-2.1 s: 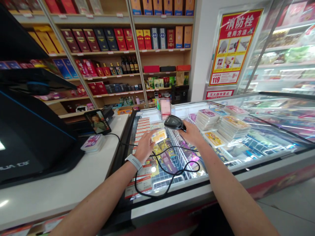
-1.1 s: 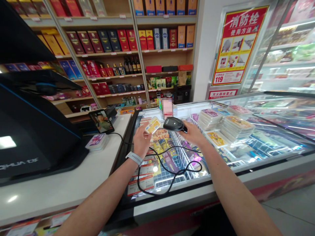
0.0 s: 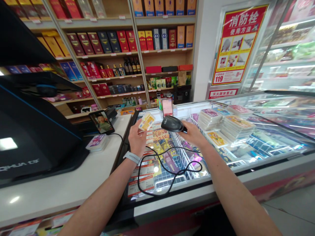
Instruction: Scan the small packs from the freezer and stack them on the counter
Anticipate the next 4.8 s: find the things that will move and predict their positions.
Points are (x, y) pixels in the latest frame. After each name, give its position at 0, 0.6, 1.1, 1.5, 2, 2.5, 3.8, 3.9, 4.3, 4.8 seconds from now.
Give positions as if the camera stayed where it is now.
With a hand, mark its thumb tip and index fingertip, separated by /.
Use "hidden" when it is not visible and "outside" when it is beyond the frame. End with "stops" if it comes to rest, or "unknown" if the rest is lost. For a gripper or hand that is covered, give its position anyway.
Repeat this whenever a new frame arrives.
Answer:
small yellow-label pack: (147, 122) (147, 122) (146, 122) (147, 122) (147, 122) (147, 123) (111, 127) (102, 128) (96, 138) (94, 137)
left hand: (146, 131)/(141, 120) (146, 130)/(141, 120) (146, 130)/(141, 120) (146, 131)/(141, 120) (146, 131)/(141, 120) (146, 131)/(141, 120) (108, 134)/(106, 122) (98, 134)/(97, 123) (89, 143)/(94, 137) (88, 146)/(96, 141)

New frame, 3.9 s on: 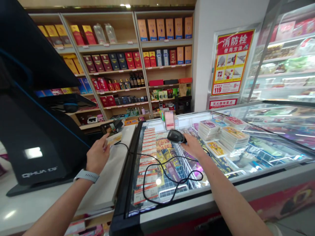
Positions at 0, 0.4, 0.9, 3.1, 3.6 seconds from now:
small yellow-label pack: (114, 139) (106, 148) stops
left hand: (109, 144)/(108, 134) (100, 152)/(104, 147) (99, 155)/(105, 151) (234, 162)/(227, 151) (237, 160)/(229, 148)

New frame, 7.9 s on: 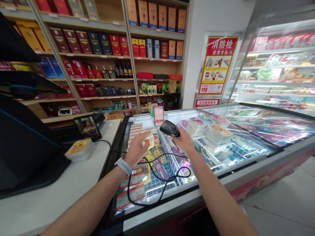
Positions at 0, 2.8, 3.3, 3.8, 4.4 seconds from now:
black corded barcode scanner: (169, 128) (166, 133) stops
small yellow-label pack: (149, 142) hidden (143, 130) stops
right hand: (174, 136)/(173, 131) (170, 139)/(169, 134) stops

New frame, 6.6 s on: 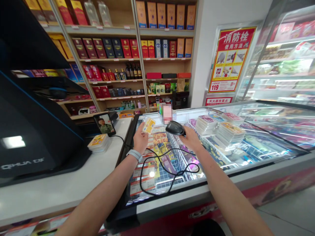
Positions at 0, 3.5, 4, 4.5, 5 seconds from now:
small yellow-label pack: (149, 126) (95, 138) stops
small yellow-label pack: (232, 128) (232, 128) (232, 128) (223, 126) (211, 124)
right hand: (180, 135)/(178, 129) (184, 141)/(182, 132) stops

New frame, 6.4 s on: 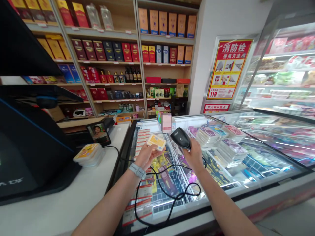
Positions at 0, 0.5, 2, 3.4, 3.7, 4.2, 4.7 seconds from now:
black corded barcode scanner: (181, 138) (181, 141) (176, 143) stops
small yellow-label pack: (157, 142) (152, 140) (151, 132) (152, 133) (151, 133) (151, 132) hidden
left hand: (159, 146)/(157, 140) (155, 144)/(154, 139) (148, 140)/(144, 131) stops
right hand: (185, 146)/(185, 140) (184, 149)/(185, 141) (182, 151)/(180, 144) stops

